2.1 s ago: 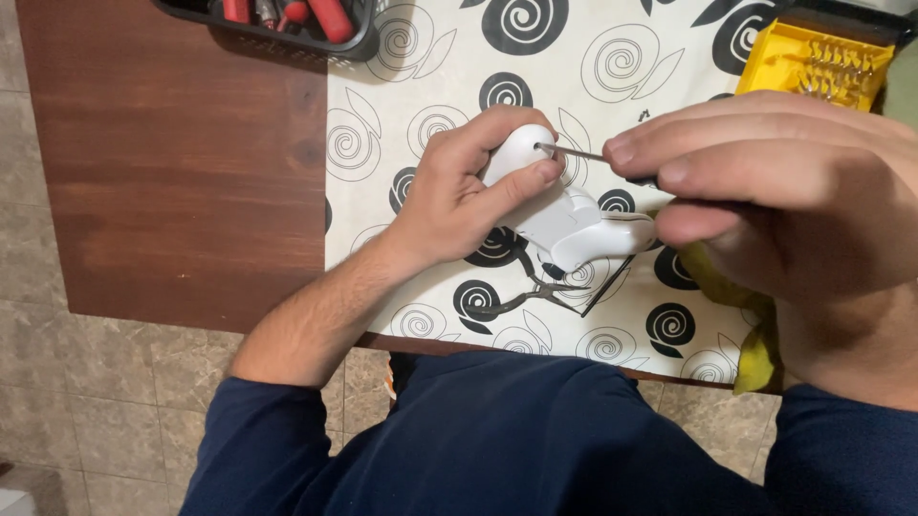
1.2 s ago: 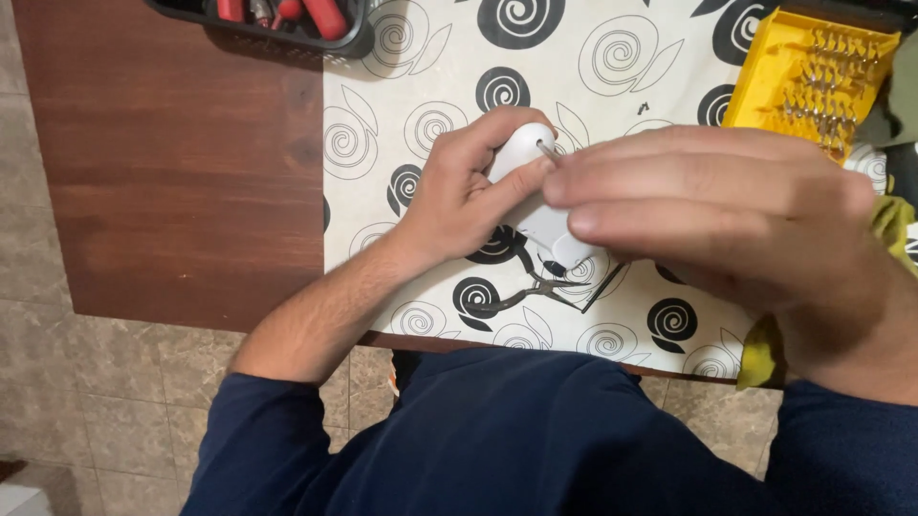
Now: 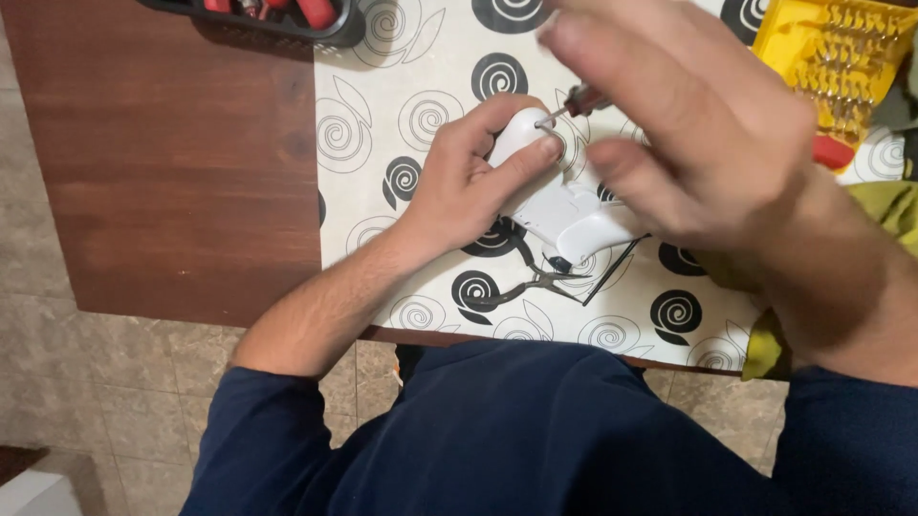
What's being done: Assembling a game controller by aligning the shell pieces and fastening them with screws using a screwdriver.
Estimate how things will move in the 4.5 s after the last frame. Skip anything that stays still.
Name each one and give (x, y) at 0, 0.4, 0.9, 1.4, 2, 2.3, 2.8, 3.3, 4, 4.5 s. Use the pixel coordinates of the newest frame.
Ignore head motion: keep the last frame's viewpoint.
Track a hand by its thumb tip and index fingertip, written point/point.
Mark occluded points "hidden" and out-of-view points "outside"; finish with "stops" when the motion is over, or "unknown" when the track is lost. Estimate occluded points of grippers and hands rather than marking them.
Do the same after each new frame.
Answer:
red and black screwdriver: (578, 102) (553, 128) (604, 102) (590, 108) (573, 114) (564, 117) (579, 95) (562, 104) (558, 104) (668, 69)
left hand: (554, 143)/(552, 129) (554, 149)/(558, 124) (555, 150)/(557, 133) (547, 141)/(552, 120) (545, 139)/(548, 122) (537, 139)/(542, 107) (547, 136)/(547, 123) (546, 139)/(549, 128) (545, 136)/(548, 122) (553, 155)/(554, 128)
right hand: (594, 143)/(566, 34) (529, 149)/(550, 101) (577, 108)/(585, 70) (553, 115)/(548, 100) (532, 163)/(538, 123) (573, 139)/(518, 132) (583, 79)/(554, 46) (584, 76)/(549, 50) (566, 57)/(546, 36) (713, 69)/(621, 57)

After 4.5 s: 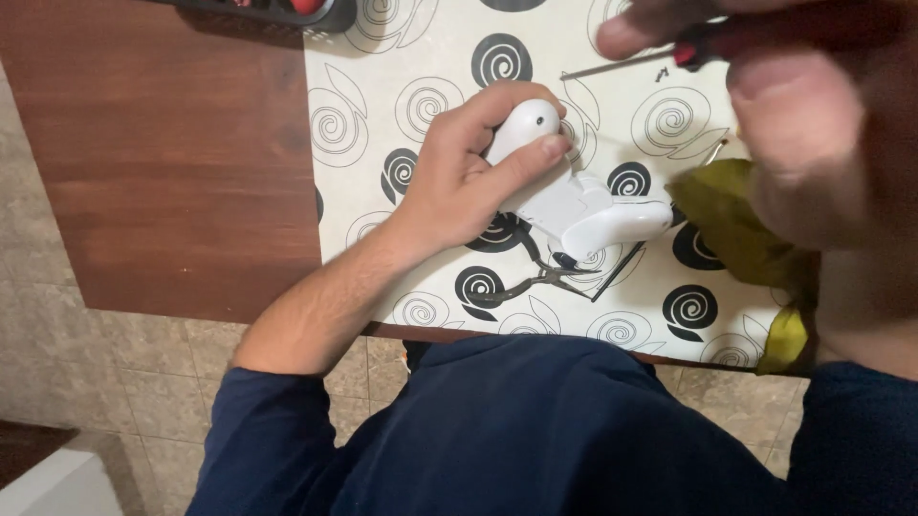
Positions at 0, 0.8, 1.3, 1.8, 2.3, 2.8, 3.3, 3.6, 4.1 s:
white game controller: (565, 198) (577, 191) (548, 92) (546, 92) (540, 67) (537, 48) (516, 18) (510, 9) (515, 9)
red and black screwdriver: (688, 52) (722, 90) (688, 91) (658, 91) (631, 92) (609, 88) (588, 84) stops
left hand: (560, 147)/(561, 117) (574, 197)/(578, 137) (573, 166)/(561, 166) (533, 126)/(541, 108) (503, 110)/(489, 91) (480, 99)/(434, 83) (450, 82)/(386, 65) (443, 70)/(371, 58) (461, 76)/(385, 55)
right hand: (741, 54)/(635, 39) (647, 121)/(648, 61) (592, 176)/(534, 18) (575, 112)/(542, 27) (591, 113)/(590, 55) (611, 160)/(569, 139) (653, 112)/outside (583, 112)/outside (597, 67)/outside

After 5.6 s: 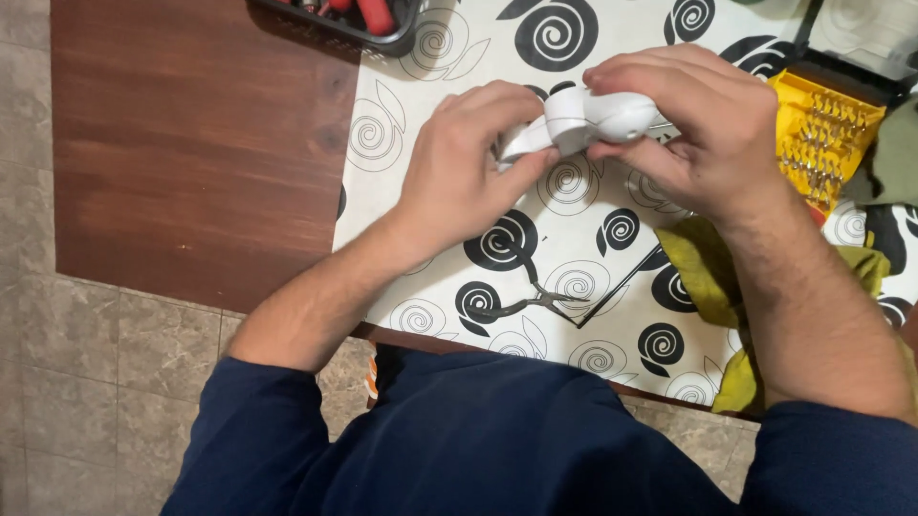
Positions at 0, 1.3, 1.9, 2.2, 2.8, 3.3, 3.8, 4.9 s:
white game controller: (577, 120) (552, 148) (551, 163) (542, 181) (539, 174) (566, 186) (571, 163) (564, 158)
left hand: (552, 152)/(549, 119) (560, 163)/(547, 95) (569, 162)/(539, 85) (561, 151)/(556, 83) (582, 180)/(564, 116) (598, 214)/(600, 146) (566, 191)/(567, 129) (589, 187)/(561, 129)
right hand: (582, 147)/(599, 84) (599, 151)/(605, 75) (584, 134)/(591, 81) (571, 152)/(567, 104) (574, 180)/(560, 104) (580, 176)/(573, 106) (581, 175)/(608, 88) (560, 154)/(622, 51)

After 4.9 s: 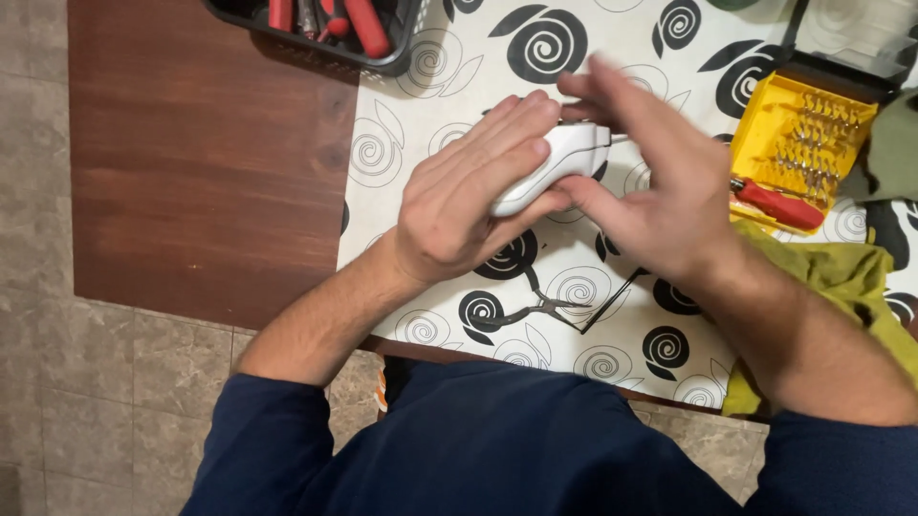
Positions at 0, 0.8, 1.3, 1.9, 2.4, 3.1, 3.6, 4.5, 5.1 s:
white game controller: (552, 169) (587, 209) (535, 248) (531, 232) (536, 254) (538, 259) stops
red and black screwdriver: hidden (597, 145) (597, 145) (597, 145) (597, 145) (597, 145) (597, 145) (597, 145) (723, 118)
small dark screw: hidden hidden hidden hidden (646, 143) (587, 198) (573, 194) hidden hidden
left hand: (580, 196)/(546, 142) (602, 256)/(611, 170) (587, 213)/(594, 175) (575, 189)/(569, 180) (589, 215)/(576, 213) (587, 216)/(571, 214) (583, 219)/(568, 210) (594, 230)/(572, 229) (589, 224)/(585, 212)
right hand: (550, 165)/(601, 66) (602, 218)/(618, 182) (582, 218)/(578, 207) (664, 142)/(669, 138) (644, 147)/(668, 154) (588, 198)/(594, 191) (594, 186)/(588, 188) (601, 133)/(590, 108) (759, 110)/(793, 61)

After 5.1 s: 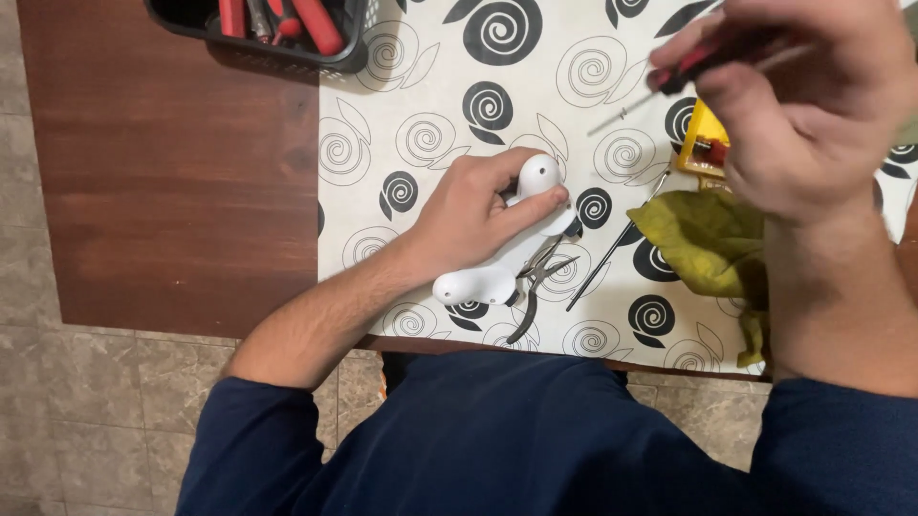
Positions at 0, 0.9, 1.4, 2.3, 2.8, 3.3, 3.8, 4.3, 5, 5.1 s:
red and black screwdriver: (674, 76) (602, 160) (588, 179) (577, 181) (572, 188) (588, 171) (566, 178) (581, 161) stops
left hand: (562, 199)/(558, 188) (562, 197)/(555, 197) (565, 204)/(549, 210) (564, 201)/(551, 205) (554, 196)/(545, 202) (559, 194)/(541, 203) (557, 189)/(537, 201) (558, 191)/(542, 203) (557, 190)/(537, 202) (556, 190)/(558, 183)
right hand: (708, 64)/(734, 11) (600, 161)/(615, 136) (587, 198)/(598, 174) (571, 199)/(583, 173) (560, 210)/(579, 170) (587, 191)/(604, 159) (588, 184)/(565, 151) (602, 159)/(567, 120) (606, 155)/(563, 131) (578, 193)/(548, 158)

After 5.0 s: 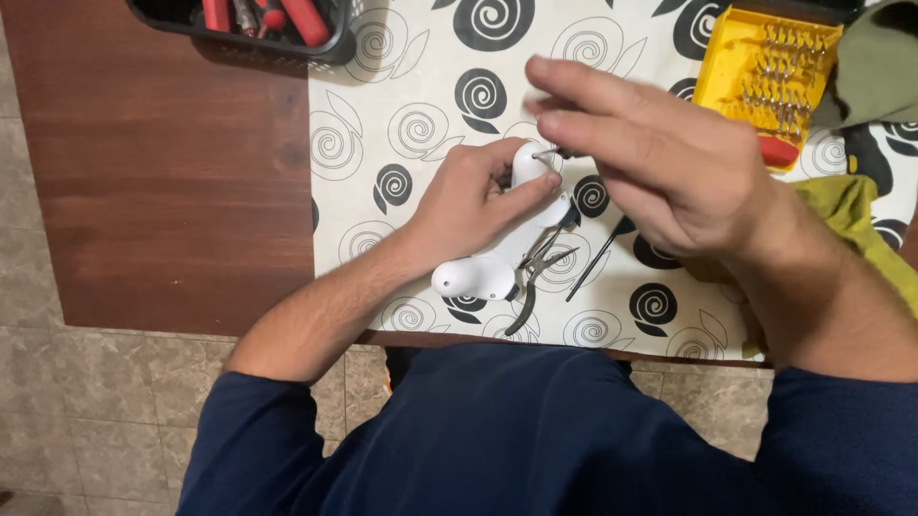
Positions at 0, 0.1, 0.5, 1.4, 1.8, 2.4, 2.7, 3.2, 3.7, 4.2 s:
white game controller: (508, 235) (508, 236) (508, 236) (507, 233) (498, 220) (467, 133) (480, 127) (502, 181) (502, 206) (500, 218)
red and black screwdriver: (559, 151) (565, 146) (587, 131) (633, 127) (671, 127) (565, 119) (572, 121) (560, 161) stops
left hand: (554, 178)/(534, 191) (553, 178)/(556, 170) (555, 180)/(539, 191) (554, 185)/(552, 178) (542, 173)/(540, 138) (527, 133)/(549, 99) (508, 137)/(518, 79) (536, 151)/(535, 88) (549, 189)/(519, 131) (544, 206)/(529, 137)
right hand: (601, 140)/(555, 117) (573, 180)/(541, 145) (552, 140)/(584, 90) (618, 128)/(644, 84) (696, 143)/(741, 76) (557, 130)/(552, 111) (549, 130)/(543, 102) (573, 60)/(556, 38) (527, 148)/(523, 111) (527, 160)/(532, 122)

